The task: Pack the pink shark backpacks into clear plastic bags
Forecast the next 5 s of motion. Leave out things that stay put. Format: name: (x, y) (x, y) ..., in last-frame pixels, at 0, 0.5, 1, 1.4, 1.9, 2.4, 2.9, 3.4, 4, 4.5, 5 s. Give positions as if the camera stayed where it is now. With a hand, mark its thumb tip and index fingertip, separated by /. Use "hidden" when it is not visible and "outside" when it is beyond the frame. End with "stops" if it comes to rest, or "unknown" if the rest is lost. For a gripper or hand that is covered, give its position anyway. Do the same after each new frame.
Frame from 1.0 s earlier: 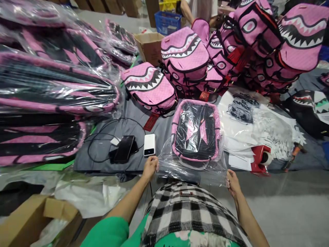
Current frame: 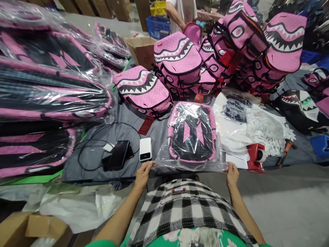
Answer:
left hand: (152, 163)/(155, 165) (181, 167)/(178, 160) (181, 173)/(181, 171) (180, 163)/(181, 165) (182, 156)/(178, 159) (184, 156)/(178, 158) (186, 156)/(179, 159) (185, 156)/(179, 158) stops
right hand: (229, 162)/(225, 163) (229, 162)/(224, 165) (228, 161)/(224, 164) (230, 162)/(226, 166) (224, 155)/(222, 162) (256, 166)/(254, 171) (260, 163)/(260, 165) (254, 168)/(252, 176) (196, 167)/(197, 171) (200, 158)/(201, 159) (203, 150)/(206, 150)

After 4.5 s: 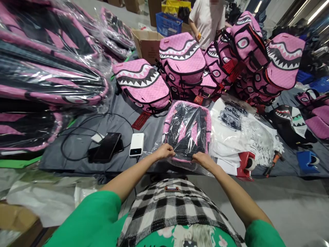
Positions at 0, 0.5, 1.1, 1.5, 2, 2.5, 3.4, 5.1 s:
pink shark backpack in clear plastic bag: (187, 132) (187, 132) (187, 132) (182, 133) (178, 132) (180, 133) (190, 131) outside
left hand: (175, 154)/(172, 156) (175, 154)/(171, 157) (166, 152)/(164, 154) (166, 151)/(164, 153) (165, 150)/(162, 153) (166, 151)/(164, 153) (170, 150)/(167, 151) (3, 52)/outside
right hand: (192, 160)/(193, 162) (196, 153)/(198, 152) (187, 162)/(193, 160) (254, 168)/(253, 176) (251, 172)/(248, 174) (236, 167)/(234, 175) (177, 149)/(180, 145) (134, 53)/(138, 55)

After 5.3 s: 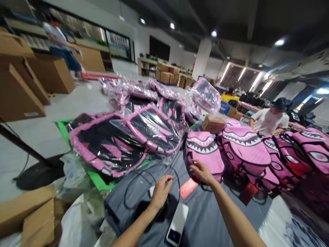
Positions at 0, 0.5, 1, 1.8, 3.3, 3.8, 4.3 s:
pink shark backpack: (205, 156) (205, 156) (209, 157) (229, 230) hidden hidden (281, 242)
left hand: (172, 178)/(174, 177) (179, 213)/(178, 213) (182, 204)/(180, 199) outside unknown
right hand: (191, 167)/(191, 160) (217, 202)/(216, 203) (217, 178)/(214, 179) outside outside outside outside

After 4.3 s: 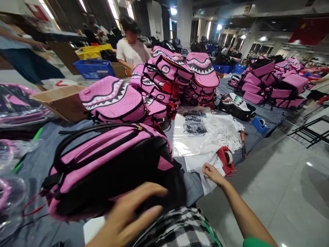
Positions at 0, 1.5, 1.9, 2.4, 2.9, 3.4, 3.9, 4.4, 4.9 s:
pink shark backpack: (113, 172) (113, 172) (113, 172) (113, 172) (109, 202) (96, 203) (126, 189) (129, 193) (136, 196)
white translucent wrapping sheet: (211, 176) (67, 159) (87, 149) (88, 156) (88, 214) (105, 194) (130, 195) (125, 210) (104, 188)
right hand: (201, 169)/(204, 172) (107, 110)/(133, 111) (116, 113)/(137, 114) (125, 129)/(118, 125) (149, 180)/(132, 164) (143, 177)/(130, 166) (167, 171)/(157, 172) (163, 184)/(166, 175) (139, 177)/(148, 159)

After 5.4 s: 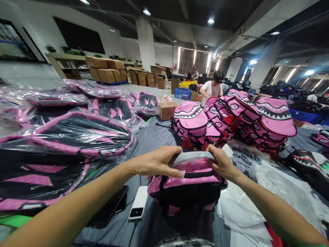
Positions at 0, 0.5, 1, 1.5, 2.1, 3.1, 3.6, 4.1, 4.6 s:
pink shark backpack: (188, 185) (184, 193) (182, 203) (184, 224) (175, 219) (166, 237) (173, 221) (179, 195) (183, 192)
white translucent wrapping sheet: (192, 158) (190, 162) (189, 171) (190, 193) (194, 237) (179, 230) (183, 244) (181, 219) (184, 188)
left hand: (184, 175)/(176, 165) (172, 170)/(174, 166) (167, 184)/(174, 179) (177, 196)/(167, 200) unknown
right hand: (204, 158)/(209, 158) (209, 171)/(208, 164) (209, 177)/(209, 172) (212, 194)/(207, 192) (199, 218)/(198, 208) (198, 225)/(214, 215) outside/(223, 230) (207, 219)/(210, 228) (210, 194)/(210, 199)

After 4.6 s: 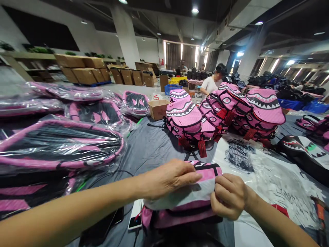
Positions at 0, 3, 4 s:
pink shark backpack: (184, 202) (192, 172) (183, 191)
white translucent wrapping sheet: (185, 194) (192, 141) (201, 153)
left hand: (203, 179)/(190, 189) (200, 151)/(191, 151) (213, 164)/(207, 148)
right hand: (214, 195)/(213, 201) (257, 199)/(254, 212) (204, 152)/(208, 157)

